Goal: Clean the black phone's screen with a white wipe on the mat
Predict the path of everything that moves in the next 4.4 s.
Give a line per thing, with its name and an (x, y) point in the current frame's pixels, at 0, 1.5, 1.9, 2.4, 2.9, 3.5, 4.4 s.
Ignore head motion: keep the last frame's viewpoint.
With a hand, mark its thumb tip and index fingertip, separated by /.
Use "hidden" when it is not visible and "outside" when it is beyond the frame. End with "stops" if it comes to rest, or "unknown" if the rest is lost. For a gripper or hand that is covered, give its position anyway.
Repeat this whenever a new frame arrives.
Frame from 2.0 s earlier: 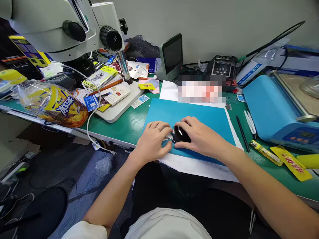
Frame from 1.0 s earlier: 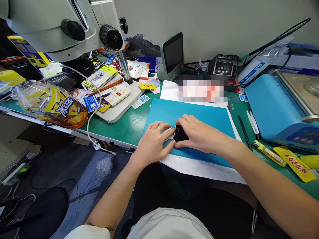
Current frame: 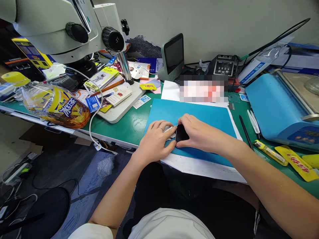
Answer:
white wipe: (172, 136) (170, 131) (168, 139) (190, 178) (201, 191) (180, 143) (212, 145)
clear black-edged screen protector: (185, 133) (206, 111) (204, 116) stops
left hand: (174, 139)/(180, 129) (169, 133)/(173, 122) (173, 136)/(180, 130) (192, 172)/(196, 162) (196, 176)/(197, 174) (170, 129)/(172, 123) (231, 171)/(216, 141)
right hand: (177, 143)/(178, 130) (215, 117)/(226, 92) (210, 147)/(209, 131) (190, 175)/(187, 176) (209, 185)/(204, 158) (204, 158)/(204, 140) (248, 156)/(246, 145)

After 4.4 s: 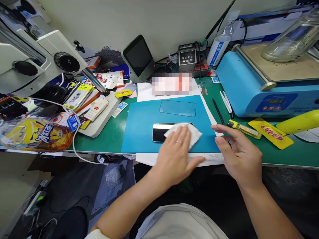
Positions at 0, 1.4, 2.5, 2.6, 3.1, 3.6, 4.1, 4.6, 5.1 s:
white wipe: (185, 134) (177, 131) (175, 135) (175, 135) (170, 140) (175, 128) (164, 130) (168, 132) (184, 134)
left hand: (204, 156)/(189, 129) (201, 152)/(183, 129) (201, 159)/(182, 132) (200, 158)/(182, 132) (187, 163)/(176, 136) (201, 153)/(183, 124) (181, 154)/(171, 129) (185, 157)/(177, 132) (203, 166)/(193, 136)
right hand: (215, 137)/(213, 127) (193, 143)/(195, 125) (192, 144)/(196, 125) (192, 144)/(196, 125) (191, 145)/(195, 127) (202, 140)/(196, 125) (203, 140)/(197, 125) (204, 140)/(198, 125) (208, 150)/(198, 125)

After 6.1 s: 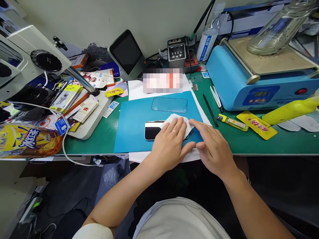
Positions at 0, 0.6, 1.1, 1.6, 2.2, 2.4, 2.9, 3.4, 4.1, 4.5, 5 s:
white wipe: (178, 125) (181, 131) (146, 123) (154, 137) (156, 122) (147, 127) (174, 121) (175, 135) (146, 127) (133, 128) (126, 124)
left hand: (196, 144)/(186, 123) (203, 155)/(189, 130) (158, 134)/(153, 120) (168, 158)/(163, 138) (171, 135)/(164, 118) (159, 143)/(151, 126) (197, 136)/(183, 117) (197, 163)/(184, 134) (162, 140)/(155, 124) (130, 128)/(138, 126) (135, 131)/(139, 126)
right hand: (196, 146)/(189, 120) (201, 146)/(191, 121) (199, 145)/(190, 120) (197, 147)/(188, 120) (202, 145)/(190, 119) (199, 146)/(190, 120) (198, 144)/(188, 119) (197, 146)/(189, 121) (186, 131)/(187, 113) (173, 110)/(174, 91) (173, 112)/(176, 98)

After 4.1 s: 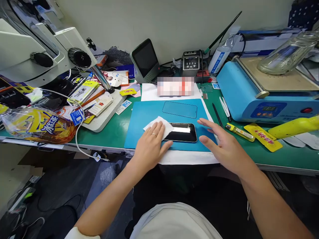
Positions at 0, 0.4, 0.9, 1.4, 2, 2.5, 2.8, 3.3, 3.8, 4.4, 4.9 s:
white wipe: (159, 127) (147, 126) (141, 122) (142, 125) (139, 127) (139, 127) (139, 127) hidden hidden hidden hidden
clear black-edged screen protector: (180, 110) (180, 110) (179, 109) (177, 108) (185, 132) (177, 132) stops
left hand: (172, 142)/(165, 126) (144, 126)/(151, 125) (148, 129)/(152, 125) (151, 129)/(152, 120) (178, 146)/(184, 115) (166, 142)/(168, 115) (162, 140)/(163, 121) stops
right hand: (197, 134)/(198, 119) (184, 115)/(186, 97) (184, 116)/(186, 105) (180, 121)/(180, 106) (200, 160)/(200, 107) (192, 140)/(188, 121) (187, 139)/(182, 128) stops

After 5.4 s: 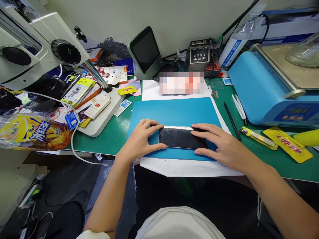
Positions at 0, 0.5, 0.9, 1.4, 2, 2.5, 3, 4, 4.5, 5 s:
white wipe: hidden hidden (143, 127) (146, 128) (150, 128) (150, 128) (172, 140) (176, 148) (173, 146) (174, 145)
left hand: (165, 144)/(167, 126) (165, 144)/(166, 126) (151, 134)/(154, 127) (146, 136)/(150, 136) (147, 137)/(152, 136) (148, 137)/(152, 135) (177, 156)/(177, 144) (185, 163)/(181, 147) (184, 159)/(178, 141) (182, 157)/(179, 140)
right hand: (196, 149)/(190, 134) (195, 149)/(190, 133) (198, 147)/(193, 127) (200, 145)/(194, 127) (198, 180)/(184, 145) (198, 178)/(186, 145) (208, 158)/(194, 134) (205, 154)/(192, 131) stops

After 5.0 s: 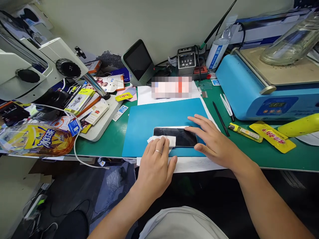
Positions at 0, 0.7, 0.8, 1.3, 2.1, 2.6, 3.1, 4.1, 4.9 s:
white wipe: (163, 141) (165, 145) (166, 144) (170, 137) (169, 140) (169, 133) (170, 136) (160, 132) (185, 140)
left hand: (174, 153)/(171, 138) (175, 156)/(174, 141) (175, 155)/(175, 141) (175, 149)/(175, 136) (173, 148)/(175, 135) (172, 145)/(174, 132) (174, 145)/(176, 131) (169, 143)/(167, 129) (190, 154)/(193, 139)
right hand: (192, 149)/(183, 129) (191, 149)/(183, 129) (191, 149)/(183, 129) (189, 150)/(184, 128) (189, 150)/(184, 128) (188, 150)/(183, 128) (188, 151)/(183, 128) (188, 151)/(186, 120) (189, 157)/(187, 118)

